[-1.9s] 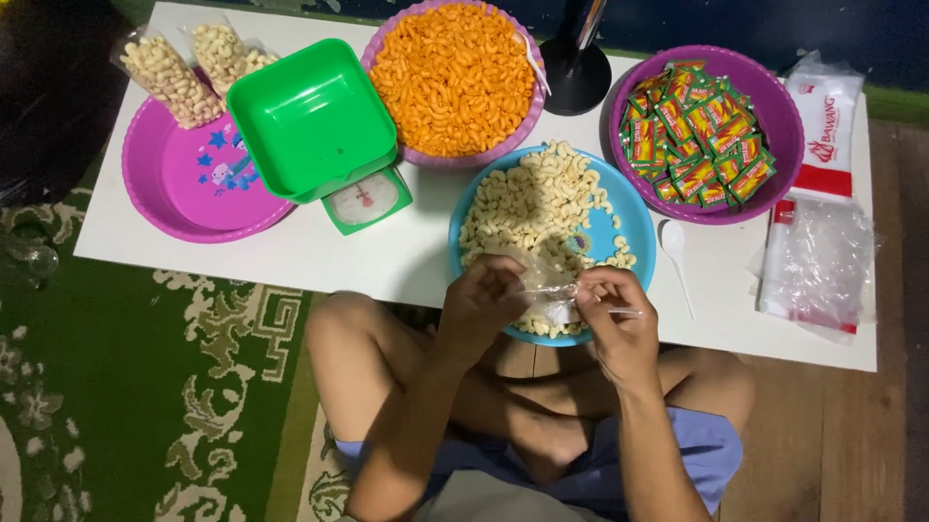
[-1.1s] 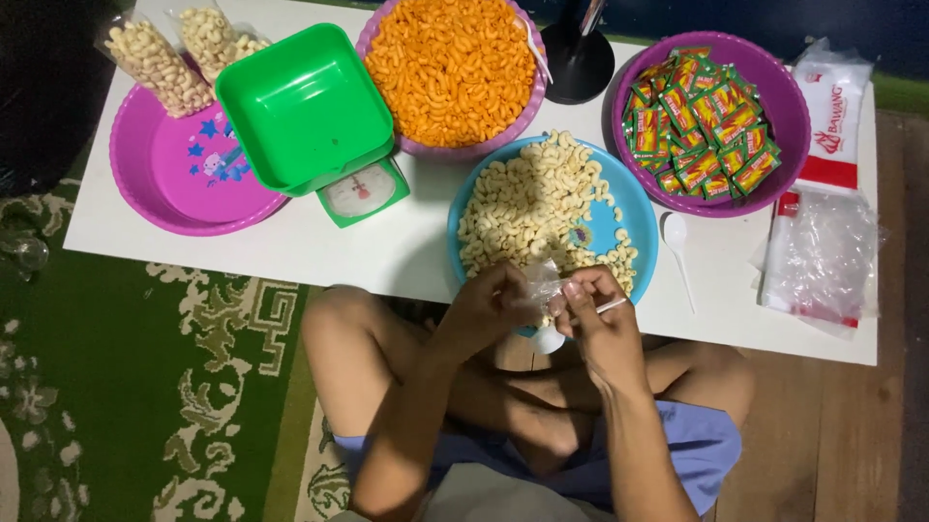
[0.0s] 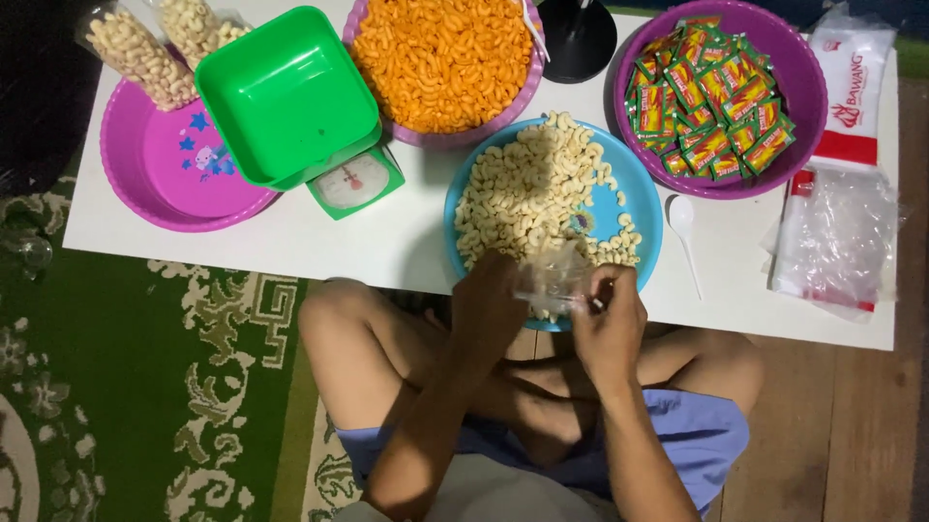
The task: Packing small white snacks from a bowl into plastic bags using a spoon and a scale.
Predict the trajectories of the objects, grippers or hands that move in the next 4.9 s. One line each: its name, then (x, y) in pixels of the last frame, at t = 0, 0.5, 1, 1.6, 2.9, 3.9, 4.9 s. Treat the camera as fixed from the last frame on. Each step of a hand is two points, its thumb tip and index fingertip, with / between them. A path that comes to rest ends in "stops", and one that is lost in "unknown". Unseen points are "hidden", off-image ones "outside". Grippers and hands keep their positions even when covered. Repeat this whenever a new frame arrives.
small clear plastic bag: (552, 278) (538, 298) (535, 280) (497, 277) (492, 289) (529, 266) (514, 269)
white plastic spoon: (595, 302) (586, 328) (577, 301) (633, 212) (613, 220) (579, 279) (614, 230)
left hand: (523, 272)/(513, 287) (521, 286)/(513, 286) (520, 295)/(517, 292) (476, 283)/(476, 275) (463, 280)/(462, 274) (521, 255)/(519, 250) (486, 264)/(488, 262)
right hand: (584, 294)/(598, 286) (572, 309)/(575, 295) (597, 272)/(573, 259) (658, 214)/(644, 218) (643, 231)/(628, 221) (599, 294)/(579, 280) (639, 242)/(624, 232)

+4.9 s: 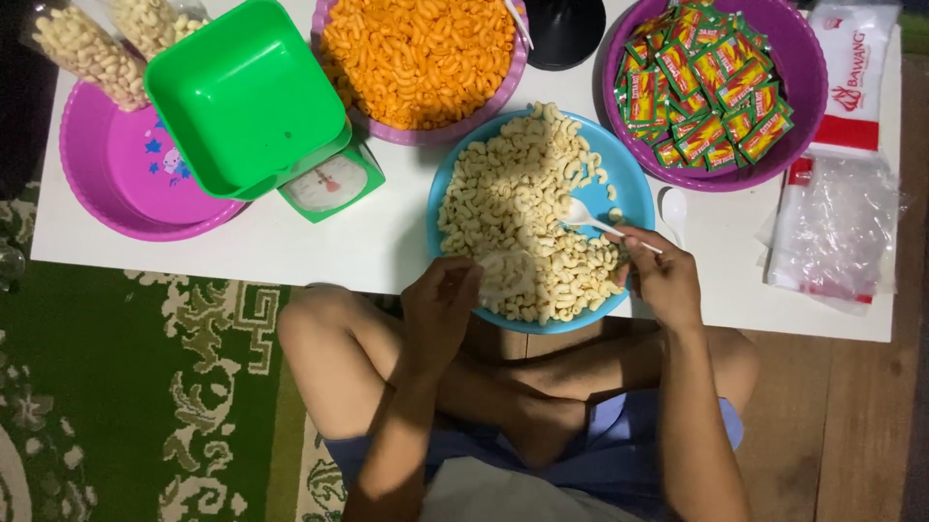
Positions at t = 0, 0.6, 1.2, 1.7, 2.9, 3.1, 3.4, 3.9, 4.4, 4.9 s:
small clear plastic bag: (504, 276) (506, 262) (514, 265) (516, 273) (513, 267) (514, 258) (532, 260) (519, 265) (515, 271) (529, 258)
white plastic spoon: (607, 228) (624, 253) (647, 245) (617, 213) (618, 223) (622, 249) (569, 271) (629, 210) (616, 220) (633, 262)
left hand: (474, 271)/(476, 268) (479, 260)/(480, 254) (489, 268)/(486, 257) (487, 273)/(488, 266) (482, 265)/(484, 258) (485, 254)/(488, 250) (508, 256)/(510, 251) (486, 263)/(486, 255) (482, 272)/(484, 266) (509, 261)/(503, 254)
right hand: (632, 240)/(617, 229) (666, 268)/(648, 254) (681, 274)/(674, 253) (639, 235)/(625, 219) (654, 235)/(639, 220) (662, 268)/(644, 251) (619, 308)/(592, 294) (656, 231)/(638, 213) (649, 234)/(633, 221) (680, 285)/(661, 266)

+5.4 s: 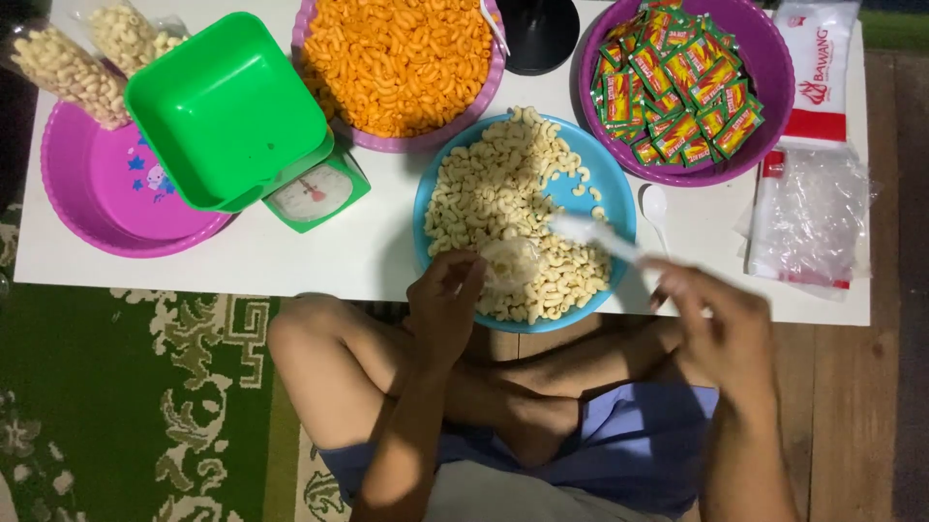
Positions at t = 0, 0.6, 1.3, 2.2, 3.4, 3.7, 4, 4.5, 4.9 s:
white plastic spoon: (621, 248) (596, 227) (610, 236) (621, 213) (587, 265) (538, 278) (622, 235) (607, 236) (615, 238)
right hand: (668, 286)/(654, 270) (623, 242)/(604, 228) (649, 245)/(631, 233) (653, 235)/(635, 221) (637, 278)/(611, 265) (581, 307)/(556, 294) (667, 261)/(646, 245) (638, 250)/(622, 236) (658, 256)/(643, 243)

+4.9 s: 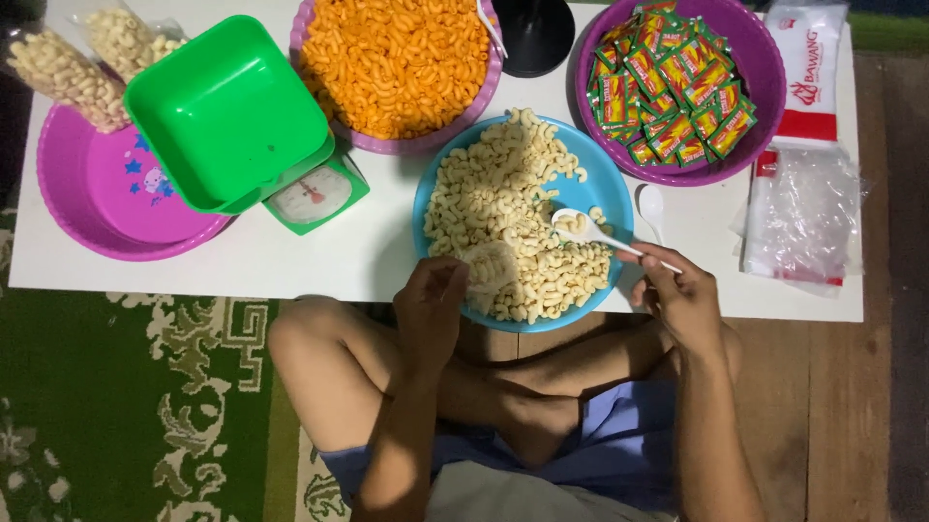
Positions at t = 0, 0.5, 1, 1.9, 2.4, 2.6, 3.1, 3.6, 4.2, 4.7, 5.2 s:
white plastic spoon: (610, 241) (518, 280) (616, 241) (602, 243) (508, 281) (543, 281) (589, 231) (605, 231) (518, 280) (600, 208) (597, 215)
right hand: (652, 258)/(637, 245) (558, 308)/(528, 293) (645, 262)/(628, 250) (638, 257)/(620, 243) (543, 311)/(522, 305) (595, 322)/(585, 316) (613, 241)/(596, 230) (640, 245)/(626, 234) (562, 305)/(540, 309) (623, 228)/(606, 214) (626, 226)/(613, 212)

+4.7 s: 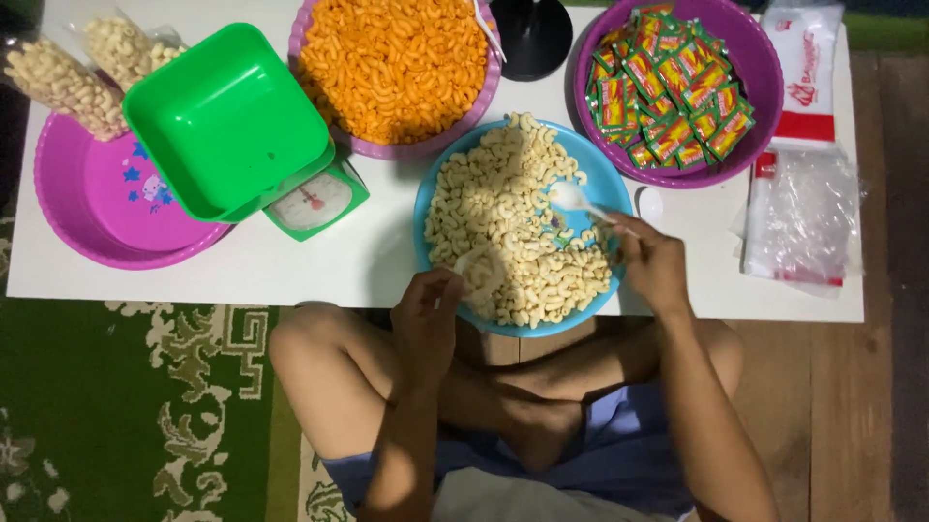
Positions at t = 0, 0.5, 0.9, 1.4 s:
white plastic spoon: (597, 212) (595, 220) (590, 224) (592, 232)

